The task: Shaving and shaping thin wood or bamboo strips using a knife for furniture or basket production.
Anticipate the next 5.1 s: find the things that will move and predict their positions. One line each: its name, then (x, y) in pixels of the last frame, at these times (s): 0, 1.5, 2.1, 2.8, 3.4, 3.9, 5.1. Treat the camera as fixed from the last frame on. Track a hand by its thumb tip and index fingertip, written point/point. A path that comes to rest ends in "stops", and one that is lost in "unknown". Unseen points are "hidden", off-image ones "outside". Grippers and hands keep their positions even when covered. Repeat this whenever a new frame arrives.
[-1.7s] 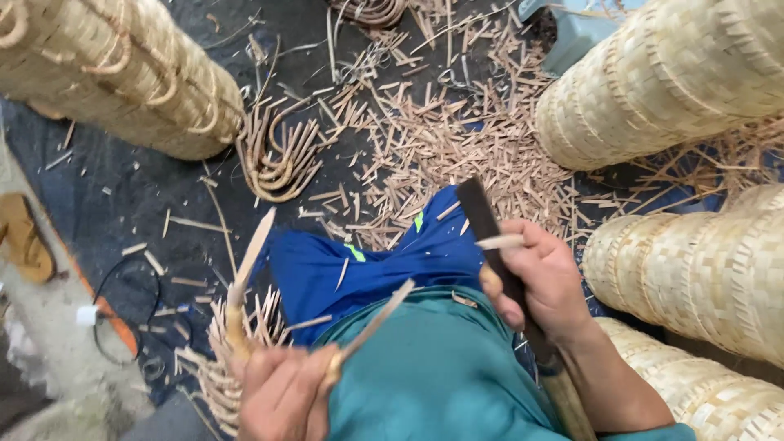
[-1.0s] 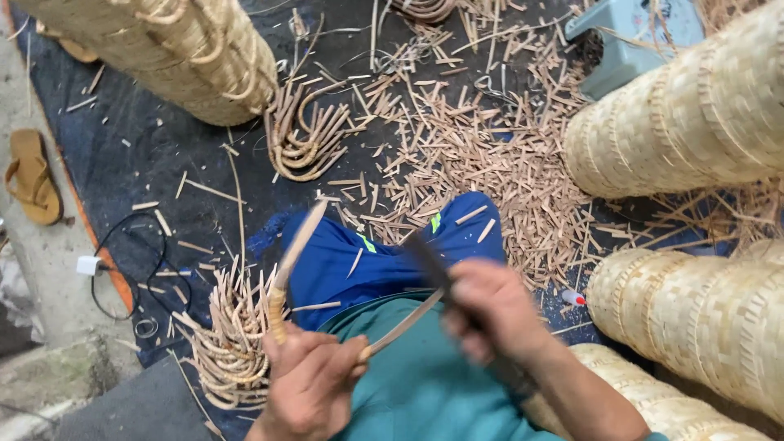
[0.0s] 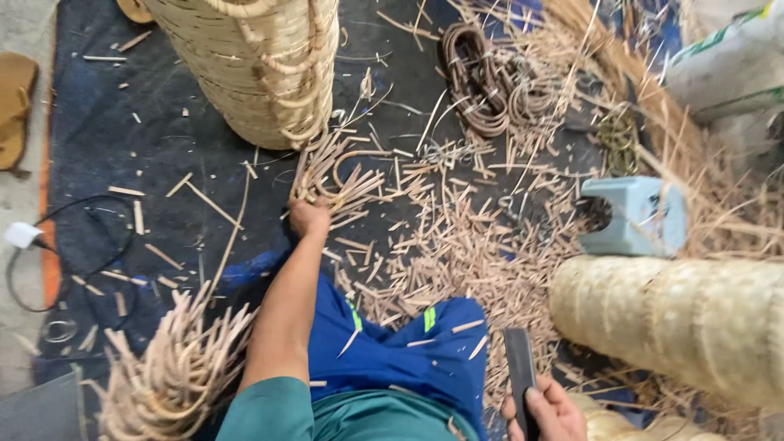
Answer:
dark-bladed knife: (523, 386) outside outside outside outside outside outside
U-shaped rattan basket handle: (314, 200) outside outside outside outside outside outside
left hand: (324, 197)/(301, 202) outside/(508, 433) outside outside outside outside outside
right hand: (532, 394)/(521, 383) outside/(539, 413) outside outside outside outside outside

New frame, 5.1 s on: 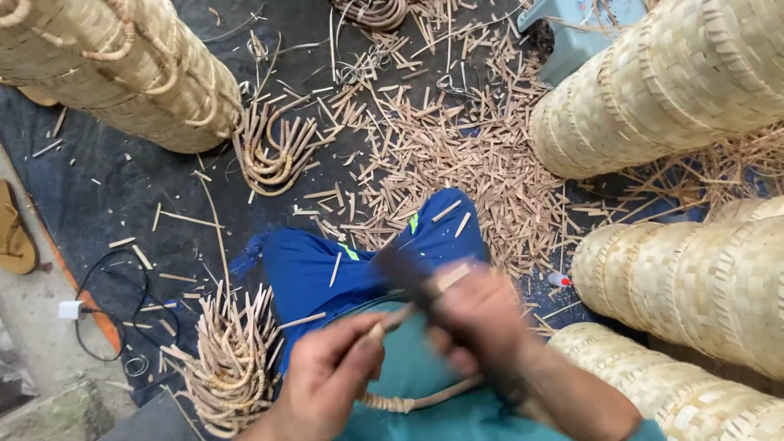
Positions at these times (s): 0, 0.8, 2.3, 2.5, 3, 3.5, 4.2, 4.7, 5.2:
dark-bladed knife: (456, 331) (451, 336) (430, 359) (507, 310) (426, 364) (426, 369) (426, 359) (428, 351) (436, 351)
U-shaped rattan basket handle: (377, 401) (385, 387) (383, 404) (363, 403) (380, 401) (382, 411) (368, 408) (373, 418) (366, 419)
left hand: (373, 343)/(387, 344) (376, 324)/(392, 304) (376, 338)/(392, 344) (345, 342)/(364, 324) (375, 340)/(387, 343) (380, 358)/(395, 340) (375, 332)/(389, 332) (388, 336)/(395, 347) (373, 323)/(384, 365)
right hand: (430, 292)/(432, 307) (440, 309)/(427, 290) (426, 326)/(406, 309) (508, 277)/(481, 249) (419, 337)/(399, 313) (420, 339)/(394, 329) (425, 326)/(407, 308) (434, 327)/(415, 317) (439, 321)/(428, 304)

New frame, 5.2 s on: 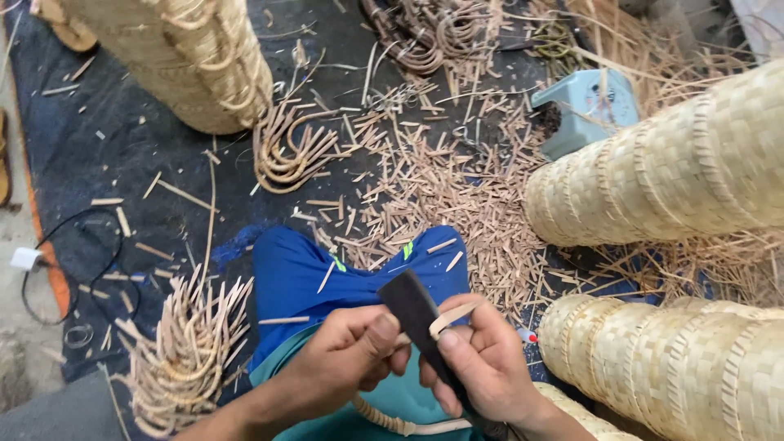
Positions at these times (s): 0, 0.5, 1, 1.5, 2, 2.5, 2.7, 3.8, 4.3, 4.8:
dark-bladed knife: (441, 361) (440, 365) (505, 344) (440, 358) (537, 329) (534, 318) (514, 324) (436, 352) stops
U-shaped rattan basket handle: (372, 414) (378, 424) (362, 400) (378, 384) (351, 390) (358, 336) (366, 338) (398, 368) stops
left hand: (395, 322)/(394, 366) (398, 324)/(392, 370) (373, 305)/(392, 333) (391, 330)/(403, 339) (364, 338)/(383, 319) (338, 272)/(356, 259) (351, 279)/(367, 262) (397, 329)/(405, 333) (402, 315)/(418, 295) (402, 324)/(419, 309)
right hand: (449, 333)/(439, 317) (449, 344)/(428, 336) (511, 308)/(490, 290) (433, 321)/(423, 301) (530, 269)/(517, 270) (542, 276)/(524, 267) (517, 282)/(499, 265) (434, 319)/(412, 291) (433, 314)/(412, 286) (433, 314)/(409, 299)

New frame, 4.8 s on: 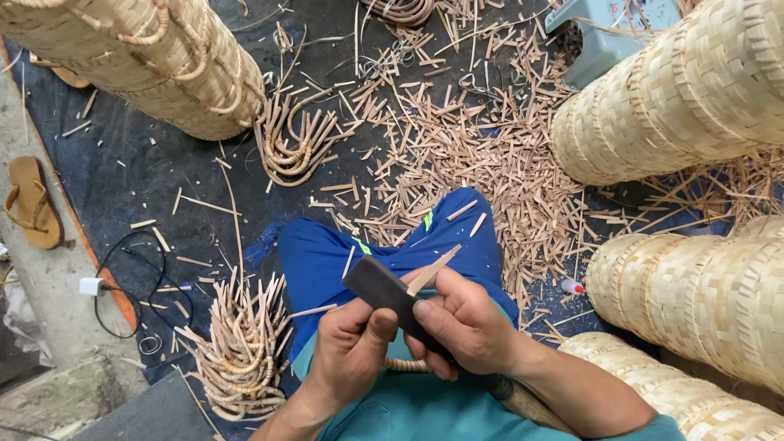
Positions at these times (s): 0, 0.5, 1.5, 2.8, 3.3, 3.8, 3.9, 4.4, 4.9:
dark-bladed knife: (431, 338) (442, 333) (547, 292) (458, 350) (586, 369) (451, 359) (453, 360) (456, 359) (463, 359)
U-shaped rattan basket handle: (394, 364) (388, 348) (356, 371) (343, 288) (270, 348) (334, 288) (335, 294) (335, 296) (319, 325)
left hand: (387, 321)/(411, 300) (387, 306)/(395, 309) (372, 317)/(391, 296) (413, 326)/(418, 320) (358, 380)/(353, 365) (402, 329)/(407, 329) (405, 330)/(414, 323) (410, 331)/(410, 313) (407, 357)/(406, 328)
right hand: (423, 305)/(401, 291) (433, 297)/(416, 276) (536, 241)/(518, 229) (448, 311)/(428, 302) (585, 274)/(571, 292) (442, 327)/(423, 311) (449, 325)/(427, 308) (449, 328)/(430, 308) (462, 325)/(436, 320)

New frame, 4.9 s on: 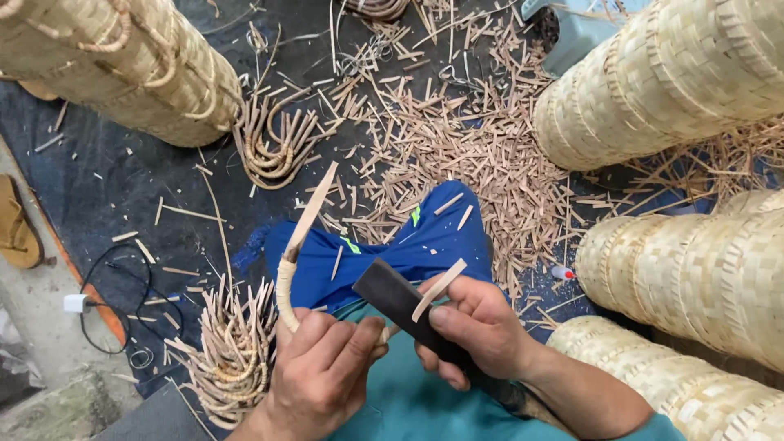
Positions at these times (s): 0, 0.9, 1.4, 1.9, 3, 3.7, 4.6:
dark-bladed knife: (441, 343) (428, 357) (553, 310) (446, 337) (442, 259) (407, 231) (477, 293)
U-shaped rattan basket handle: (289, 318) (294, 316) (225, 369) (274, 332) hidden hidden hidden
U-shaped rattan basket handle: hidden hidden hidden hidden hidden (238, 165) (328, 330)
left hand: (383, 346)/(380, 316) (375, 336)/(371, 329) (342, 377)/(330, 358) (361, 351)/(358, 330) (244, 272)/(221, 270) (244, 183)/(249, 176) (317, 269)/(333, 257)
right hand: (438, 309)/(413, 307) (422, 324)/(398, 310) (549, 247)/(525, 239) (438, 301)/(428, 293) (437, 229)/(429, 232) (411, 219)/(403, 216) (472, 249)/(450, 237)

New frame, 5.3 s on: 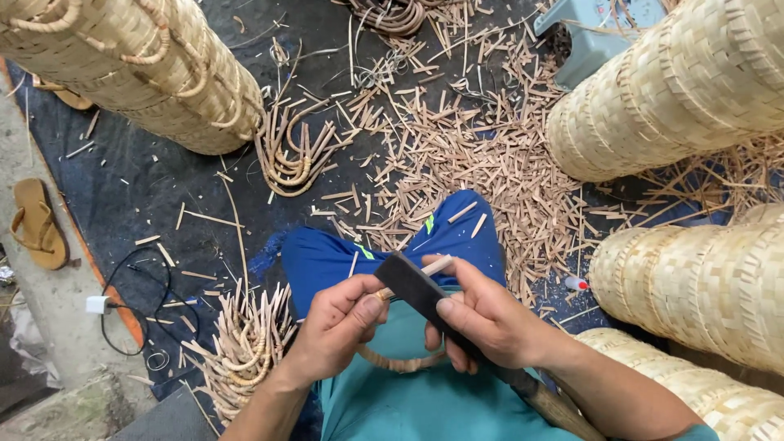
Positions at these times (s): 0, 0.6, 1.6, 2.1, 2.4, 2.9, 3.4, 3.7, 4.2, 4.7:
dark-bladed knife: (461, 336) (470, 335) (432, 346) (443, 337) (555, 324) (436, 342) (430, 343) (441, 338) (470, 322) (449, 338)
U-shaped rattan basket handle: (382, 361) (371, 368) (381, 377) (378, 393) (345, 413) (383, 379) (382, 381) (381, 388) (370, 379) (370, 389)
left hand: (377, 301)/(394, 295) (361, 300)/(382, 291) (384, 301)/(400, 299) (377, 323)/(392, 319) (348, 340)/(368, 325) (384, 307)/(402, 298) (378, 310)/(396, 299) (381, 322)/(396, 308) (357, 309)/(376, 297) (373, 323)/(390, 314)
right hand: (444, 303)/(424, 267) (449, 305)/(422, 295) (423, 318)/(399, 283) (440, 311)/(421, 287) (529, 251)/(515, 230) (426, 317)/(408, 287) (424, 318)/(408, 296) (437, 311)/(419, 296) (458, 291)/(443, 267) (436, 303)/(421, 295)

